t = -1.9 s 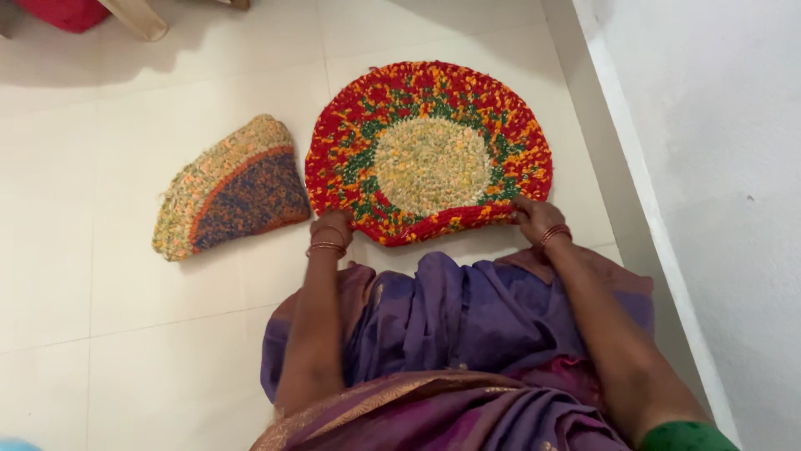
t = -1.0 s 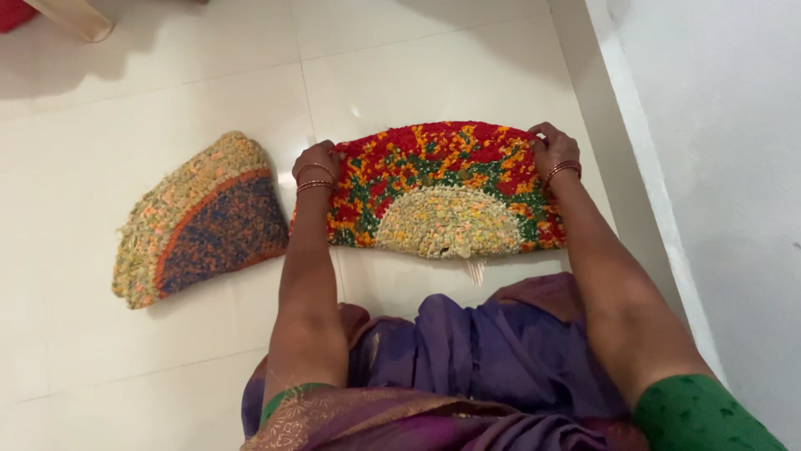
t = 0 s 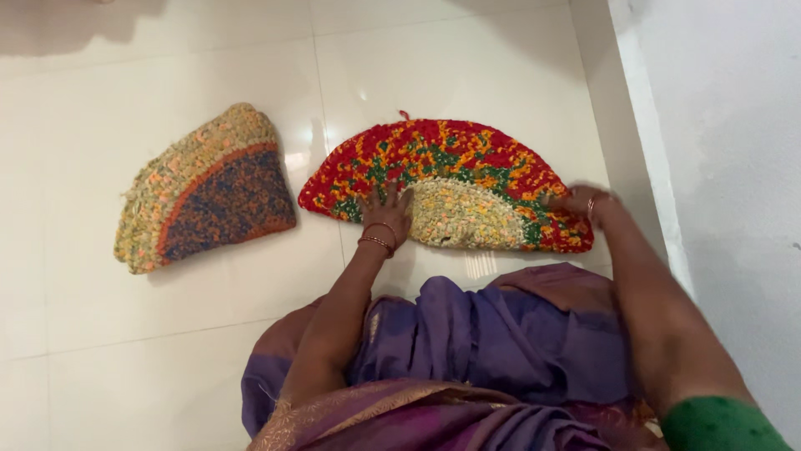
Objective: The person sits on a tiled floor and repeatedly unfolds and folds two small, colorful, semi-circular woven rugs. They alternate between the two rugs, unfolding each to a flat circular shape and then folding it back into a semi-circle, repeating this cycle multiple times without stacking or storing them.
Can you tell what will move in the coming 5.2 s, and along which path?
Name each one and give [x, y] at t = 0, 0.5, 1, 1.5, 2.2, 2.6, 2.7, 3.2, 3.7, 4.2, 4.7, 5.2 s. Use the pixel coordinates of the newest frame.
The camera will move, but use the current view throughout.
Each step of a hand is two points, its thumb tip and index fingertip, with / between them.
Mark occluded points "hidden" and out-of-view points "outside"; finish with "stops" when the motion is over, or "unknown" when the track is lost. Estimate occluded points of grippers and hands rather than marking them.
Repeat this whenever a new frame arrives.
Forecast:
red, green and yellow woven rug: [447, 183] [460, 189] [411, 178] [409, 178] [408, 191] [360, 191] [331, 189] [168, 248] [194, 204] stops
blue and orange woven rug with beige border: [209, 190] [209, 190] [209, 190] [209, 190] [210, 188] [173, 172] [157, 162] [170, 138] [312, 113] [468, 179] [461, 176] [447, 65]
left hand: [406, 216]/[410, 191] [441, 262]/[447, 233] [452, 257]/[452, 238] [445, 263]/[433, 252] [224, 215]/[246, 237] [159, 171]/[161, 156] [153, 168]/[157, 156] [186, 147]/[190, 148] [401, 161]/[388, 138] [426, 173]/[399, 168] [424, 176]/[398, 145] [300, 25]/[284, 8]
right hand: [555, 211]/[571, 205] [577, 175]/[571, 166] [386, 182]/[385, 156] [365, 237]/[367, 199] [436, 227]/[466, 171] [397, 228]/[415, 167] [368, 225]/[384, 163] [287, 192]/[284, 167] [379, 125]/[396, 71] [526, 177]/[590, 144] [506, 171]/[521, 149] outside

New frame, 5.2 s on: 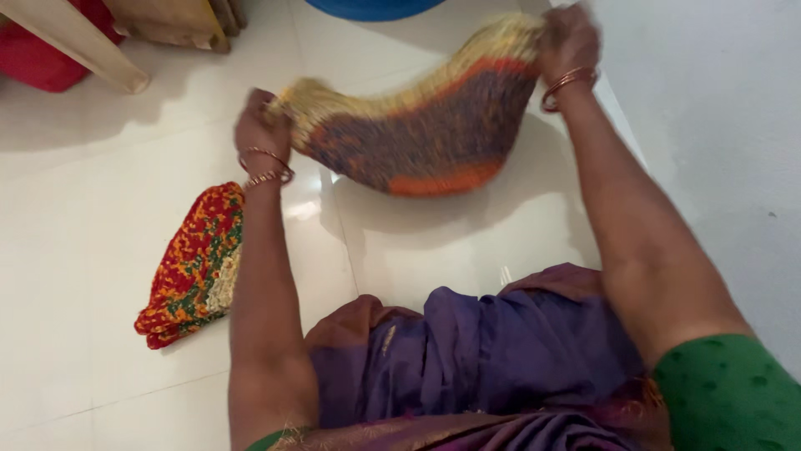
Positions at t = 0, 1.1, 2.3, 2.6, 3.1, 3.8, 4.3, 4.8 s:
blue and orange woven rug with beige border: [413, 125] [417, 204] [403, 186] [412, 190] [409, 202] [413, 224] [413, 224] [407, 216]
left hand: [286, 113]/[272, 103] [341, 253]/[326, 262] [367, 285]/[359, 271] [360, 273]/[352, 248] [368, 276]/[364, 267] [422, 333]/[418, 316] [433, 340]/[430, 331] [395, 293]/[388, 273]
right hand: [547, 28]/[545, 13] [503, 268]/[491, 237] [451, 277]/[434, 262] [463, 279]/[453, 252] [498, 274]/[481, 239] [483, 328]/[477, 314] [485, 331]/[471, 314] [476, 292]/[470, 265]

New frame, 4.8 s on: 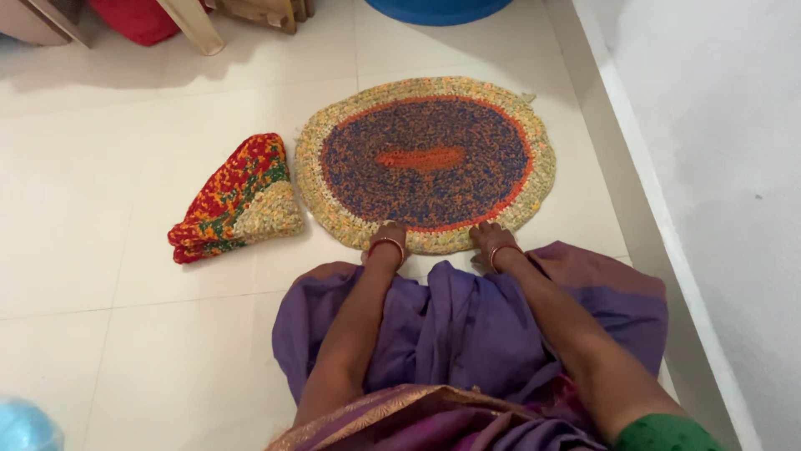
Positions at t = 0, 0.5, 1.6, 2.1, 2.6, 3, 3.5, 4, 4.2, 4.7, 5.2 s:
red, green and yellow woven rug: [244, 202] [244, 202] [244, 202] [244, 202] [244, 202] [244, 202] [244, 202] [244, 202] [255, 190] [253, 193] [236, 177]
blue and orange woven rug with beige border: [425, 163] [423, 156] [426, 166] [443, 183] [423, 181] [428, 184] [399, 176] [404, 192] [401, 191] [396, 193] [396, 197]
left hand: [403, 249]/[400, 231] [412, 259]/[408, 222] [347, 223]/[353, 212] [348, 180]/[346, 171] [355, 197]/[356, 191] [378, 204]/[374, 201] [329, 182]/[349, 200] [324, 193]/[318, 200] [266, 202]/[236, 229] [248, 201]/[258, 202] [223, 182]/[229, 171]
right hand: [476, 260]/[474, 235] [475, 232]/[473, 226] [526, 210]/[518, 198] [521, 163]/[526, 154] [526, 203]/[558, 185] [567, 170]/[575, 182] [383, 150]/[390, 135] [444, 219]/[462, 195] [449, 219]/[468, 188] [439, 220]/[462, 184] [438, 225]/[453, 182]

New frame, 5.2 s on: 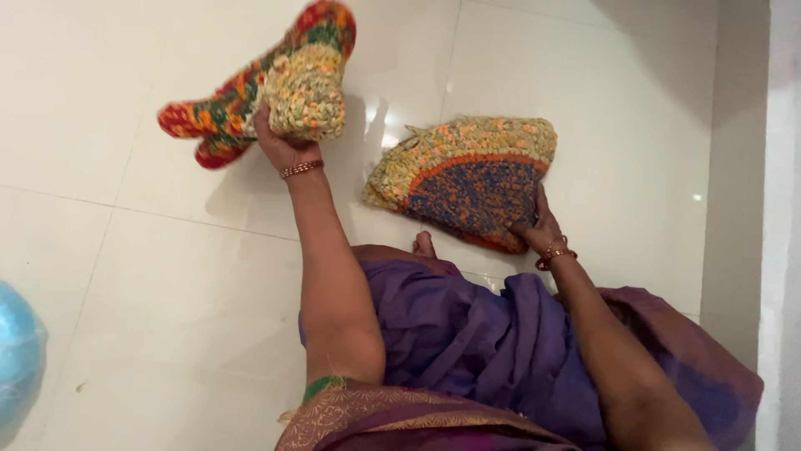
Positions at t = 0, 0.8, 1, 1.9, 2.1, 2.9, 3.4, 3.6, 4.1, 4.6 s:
red, green and yellow woven rug: [275, 94] [361, 53] [461, 48] [535, 91] [540, 91] [531, 80] [541, 150] [527, 165] [540, 111] [536, 117]
blue and orange woven rug with beige border: [471, 179] [281, 133] stops
left hand: [260, 107]/[269, 86] [388, 84]/[346, 68] [488, 114]/[457, 71] [457, 129]/[446, 100] [473, 131]/[469, 100] [466, 96]/[453, 64] [459, 65]/[449, 37] [467, 69]/[457, 45] [465, 77]/[460, 53] [475, 111]/[470, 83]
right hand: [506, 226]/[542, 179] [471, 61]/[474, 39] [466, 70]/[489, 46] [649, 182]/[668, 176] [616, 138]/[631, 125] [555, 61]/[567, 43] [542, 263]/[532, 246] [505, 222]/[514, 184] [517, 171]/[525, 123] [489, 206]/[505, 168]

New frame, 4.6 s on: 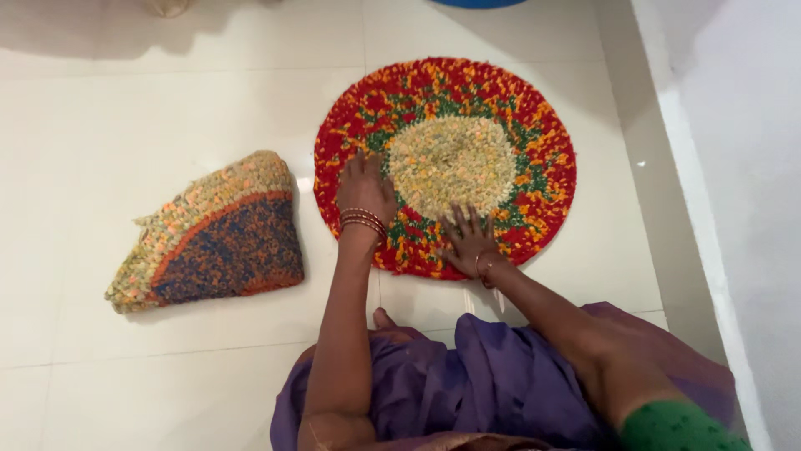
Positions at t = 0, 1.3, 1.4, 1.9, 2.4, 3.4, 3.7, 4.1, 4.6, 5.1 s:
red, green and yellow woven rug: [447, 167] [466, 210] [470, 204] [499, 259] [478, 231] [435, 228] [431, 213] [431, 213] [436, 238] [315, 239]
blue and orange woven rug with beige border: [215, 236] [215, 236] [215, 236] [215, 236] [215, 236] [215, 236] [215, 236] [215, 236] [217, 240] [161, 208]
left hand: [388, 176]/[376, 153] [398, 305]/[395, 268] [384, 295]/[381, 261] [390, 259]/[377, 250] [431, 260]/[427, 228] [446, 309]/[453, 283] [453, 312]/[458, 282] [427, 295]/[422, 286] [240, 267]/[232, 309] [155, 232]/[136, 225]
right hand: [433, 251]/[438, 212] [501, 285]/[497, 275] [516, 282]/[513, 269] [581, 281]/[583, 254] [554, 254]/[586, 228] [428, 202]/[443, 170] [412, 272]/[414, 235] [420, 265]/[417, 233] [457, 276]/[501, 223] [360, 263]/[360, 205]

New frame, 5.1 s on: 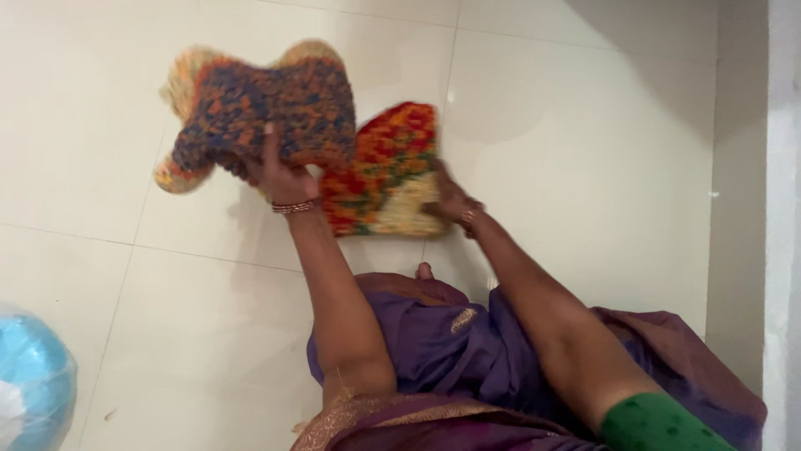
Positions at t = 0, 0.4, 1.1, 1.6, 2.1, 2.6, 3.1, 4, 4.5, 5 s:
red, green and yellow woven rug: [388, 178] [290, 169] stops
blue and orange woven rug with beige border: [263, 113] [400, 100] [515, 176] [533, 136] [530, 141] [527, 142] [533, 137] [523, 185] [529, 186] [517, 189]
left hand: [265, 130]/[242, 122] [448, 134]/[415, 98] [486, 159]/[497, 171] [433, 183]/[399, 168] [465, 241]/[414, 183] [466, 237]/[415, 182] [462, 237]/[414, 180] [454, 270]/[447, 235] [442, 235]/[449, 222] [421, 236]/[420, 226]
right hand: [423, 212]/[435, 157] [491, 103]/[501, 77] [572, 166]/[583, 155] [697, 216]/[727, 227] [564, 146]/[577, 121] [553, 110]/[559, 75] [546, 163]/[548, 148] [530, 269]/[529, 260] [575, 262]/[571, 247] [549, 290]/[545, 281]

